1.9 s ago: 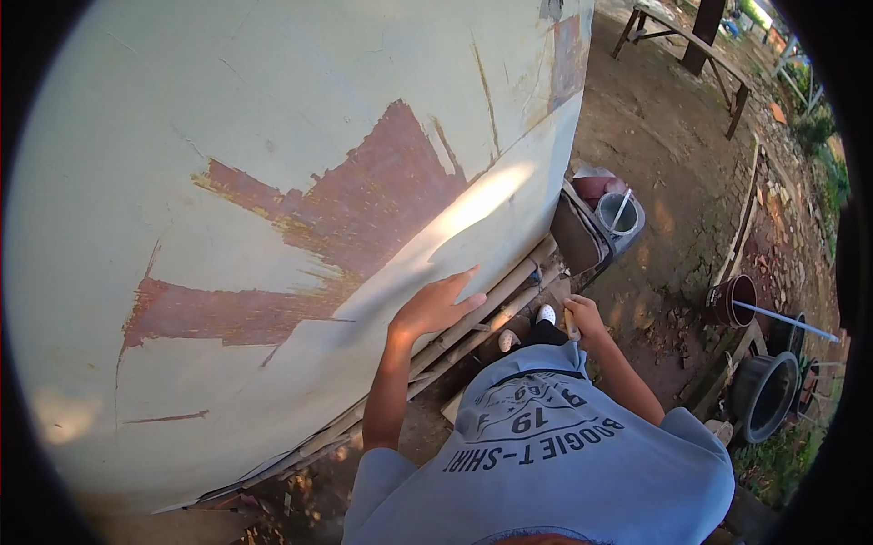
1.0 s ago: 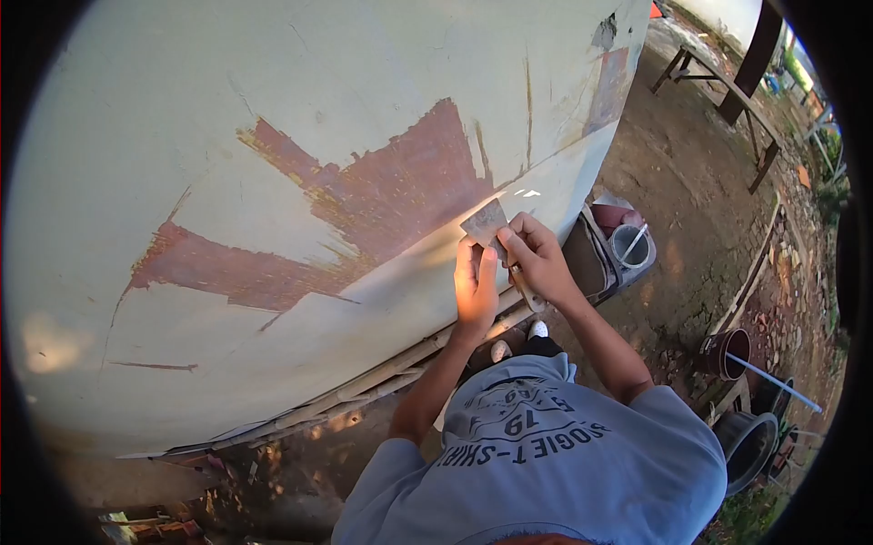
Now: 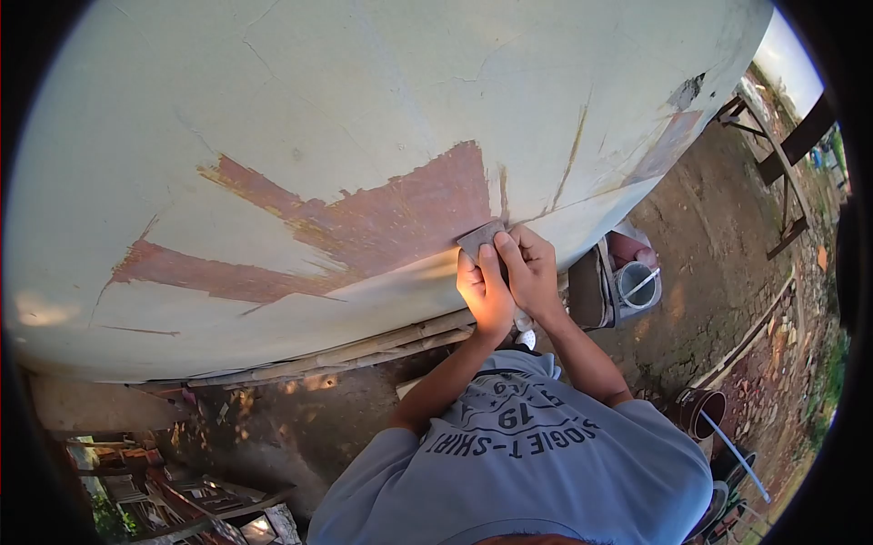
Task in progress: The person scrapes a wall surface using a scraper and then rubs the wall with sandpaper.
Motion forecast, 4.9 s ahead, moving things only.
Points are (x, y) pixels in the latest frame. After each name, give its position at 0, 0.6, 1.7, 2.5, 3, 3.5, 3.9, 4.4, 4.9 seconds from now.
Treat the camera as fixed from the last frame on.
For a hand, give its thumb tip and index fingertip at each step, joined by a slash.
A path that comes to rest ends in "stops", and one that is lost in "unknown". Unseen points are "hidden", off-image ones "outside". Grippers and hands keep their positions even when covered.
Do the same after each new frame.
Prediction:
metal paint scraper with wooden handle: (502, 272) (501, 269) (499, 276) (494, 272) stops
right hand: (500, 233)/(504, 256) (499, 229)/(505, 253) (498, 229)/(503, 256) (496, 226)/(499, 252) (496, 228)/(494, 254) (495, 225)/(491, 252) (494, 228)/(490, 255) stops

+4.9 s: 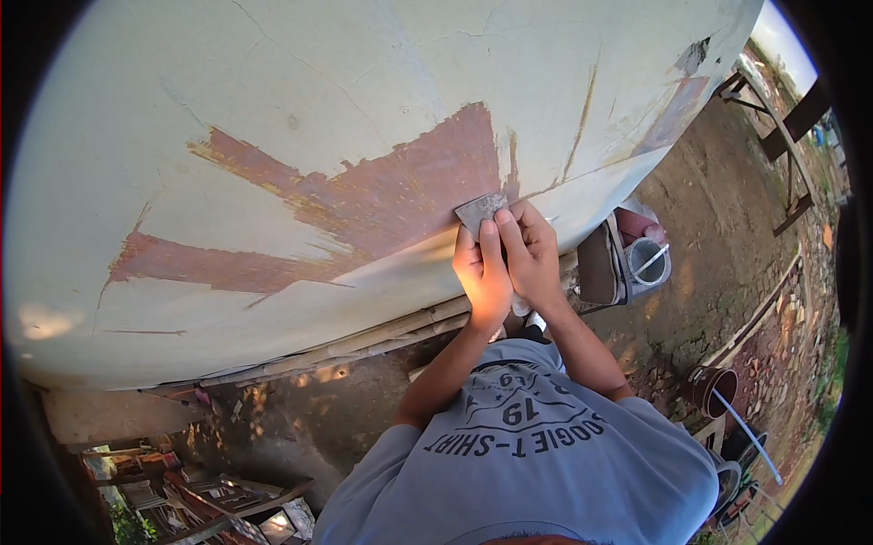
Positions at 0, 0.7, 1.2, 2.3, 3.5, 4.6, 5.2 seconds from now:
metal paint scraper with wooden handle: (502, 251) (503, 252) (508, 239) (508, 238) (525, 246) stops
left hand: (484, 224)/(498, 217) (488, 222)/(499, 217) (492, 209)/(505, 207) (490, 207)/(505, 199) (514, 226)/(517, 211) stops
right hand: (501, 217)/(497, 233) (502, 213)/(498, 232) (507, 195)/(502, 216) (506, 188)/(507, 218) (525, 202)/(512, 214) (528, 195)/(516, 211) (529, 194)/(517, 209)

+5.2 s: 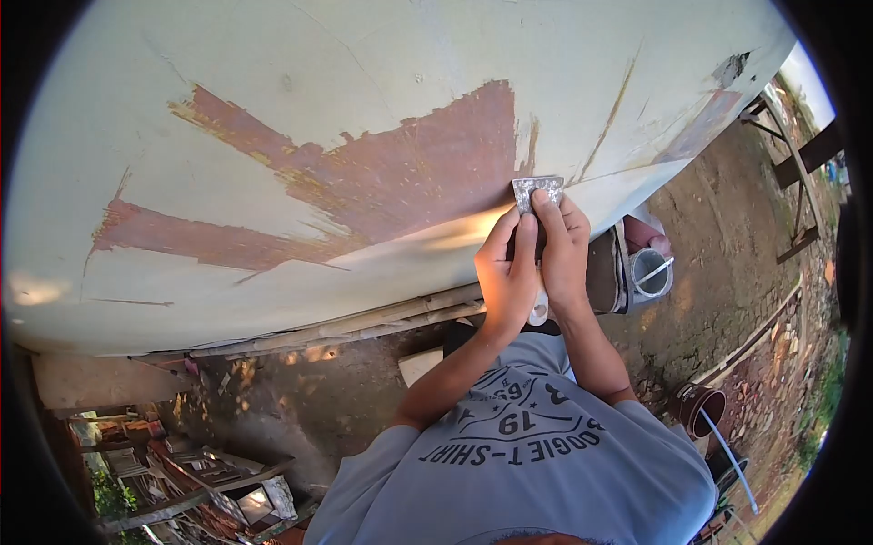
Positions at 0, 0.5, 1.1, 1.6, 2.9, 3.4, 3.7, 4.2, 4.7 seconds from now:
metal paint scraper with wooden handle: (537, 244) (544, 231) (546, 224) (542, 236) (544, 233) (547, 218) (546, 234) (542, 257) (575, 300)
left hand: (529, 217)/(532, 203) (534, 204)/(537, 192) (536, 195)/(542, 177) (532, 207)/(538, 190) (536, 198)/(541, 185) (537, 180)/(543, 174) (536, 197)/(545, 192) (534, 227)/(541, 225) (506, 283)/(507, 269)
right hand: (544, 191)/(529, 205) (548, 181)/(530, 193) (554, 162)/(536, 180) (550, 177)/(531, 192) (550, 165)/(531, 180) (553, 148)/(531, 163) (552, 167)/(533, 183) (541, 203)/(529, 223) (576, 262)/(572, 272)

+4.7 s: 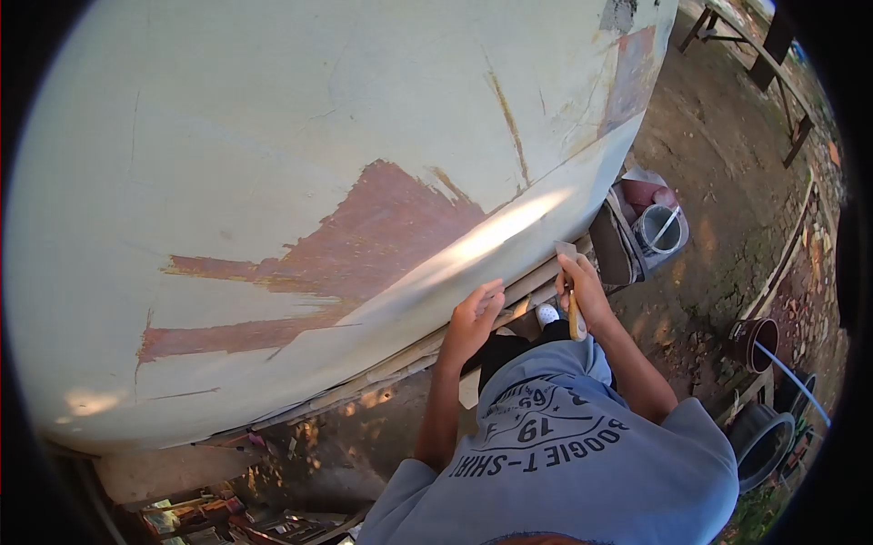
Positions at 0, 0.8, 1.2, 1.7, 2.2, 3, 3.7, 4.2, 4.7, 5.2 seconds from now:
metal paint scraper with wooden handle: (572, 292) (496, 295) (491, 291) (487, 291) (480, 294) (492, 284) (488, 287) (502, 279) (511, 267) (508, 270)
left hand: (499, 297)/(500, 283) (503, 281)/(486, 234) (489, 271)/(487, 233) (487, 270)/(485, 234) (483, 271)/(481, 236) (491, 266)/(491, 229) (494, 263)/(488, 227) (501, 258)/(496, 224) (507, 252)/(505, 217) (509, 247)/(507, 215)
right hand: (562, 256)/(562, 266) (498, 241)/(479, 259) (496, 237)/(469, 249) (496, 235)/(465, 246) (493, 235)/(466, 247) (499, 231)/(472, 237) (500, 228)/(476, 241) (508, 224)/(482, 234) (520, 216)/(490, 220) (525, 209)/(495, 214)

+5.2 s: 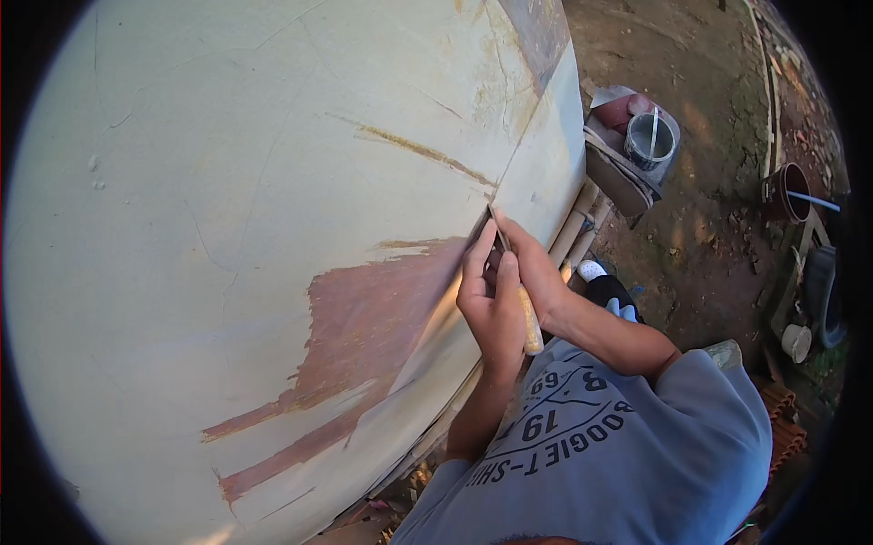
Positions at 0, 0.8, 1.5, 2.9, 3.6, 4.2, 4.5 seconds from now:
metal paint scraper with wooden handle: (516, 279) (510, 288) (560, 295) (493, 291) (485, 300) (475, 298) (469, 307)
left hand: (505, 258)/(489, 226) (501, 266)/(483, 237) (452, 368)/(398, 344) (454, 287)/(454, 264) (441, 291)/(458, 278) (431, 292)/(450, 276) (419, 298)/(447, 288)
right hand: (503, 210)/(476, 230) (495, 219)/(472, 240) (543, 242)/(550, 278) (450, 268)/(458, 286) (439, 270)/(451, 292) (427, 274)/(445, 295) (417, 278)/(435, 302)

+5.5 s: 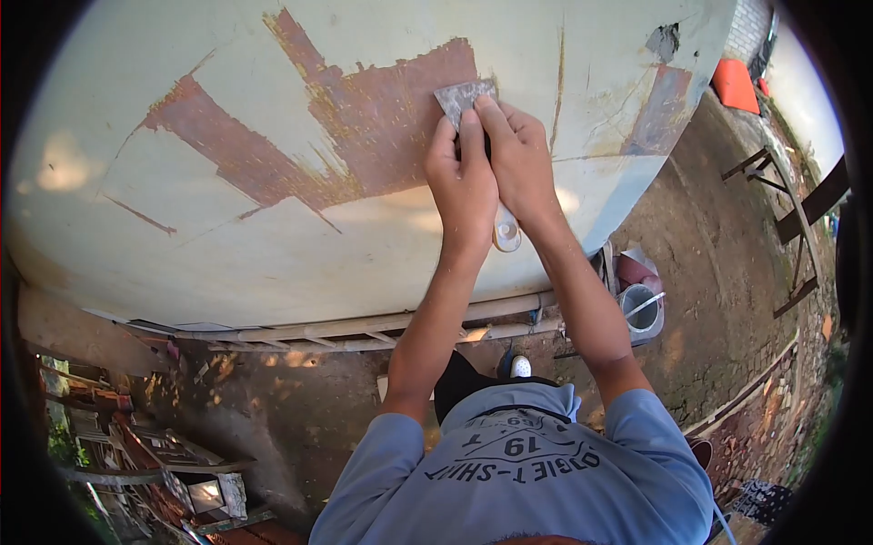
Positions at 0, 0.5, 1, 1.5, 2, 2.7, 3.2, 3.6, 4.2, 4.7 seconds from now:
metal paint scraper with wooden handle: (488, 161) (487, 146) (489, 161) (493, 141) (497, 163) (502, 201) (515, 195) (514, 190) (515, 187) (516, 167)
left hand: (468, 118)/(490, 126) (466, 95)/(488, 113) (468, 113)/(489, 123) (470, 86)/(493, 100) (474, 105)/(493, 126) (485, 161)/(501, 168) (502, 164)/(517, 173) (503, 152)/(512, 171) (503, 149)/(515, 168) (501, 125)/(517, 145)
right hand: (485, 102)/(472, 137) (483, 78)/(475, 121) (487, 97)/(474, 135) (491, 74)/(478, 114) (493, 92)/(486, 132) (499, 147)/(488, 176) (513, 154)/(501, 168) (516, 145)/(501, 162) (517, 136)/(507, 160) (518, 118)/(507, 140)

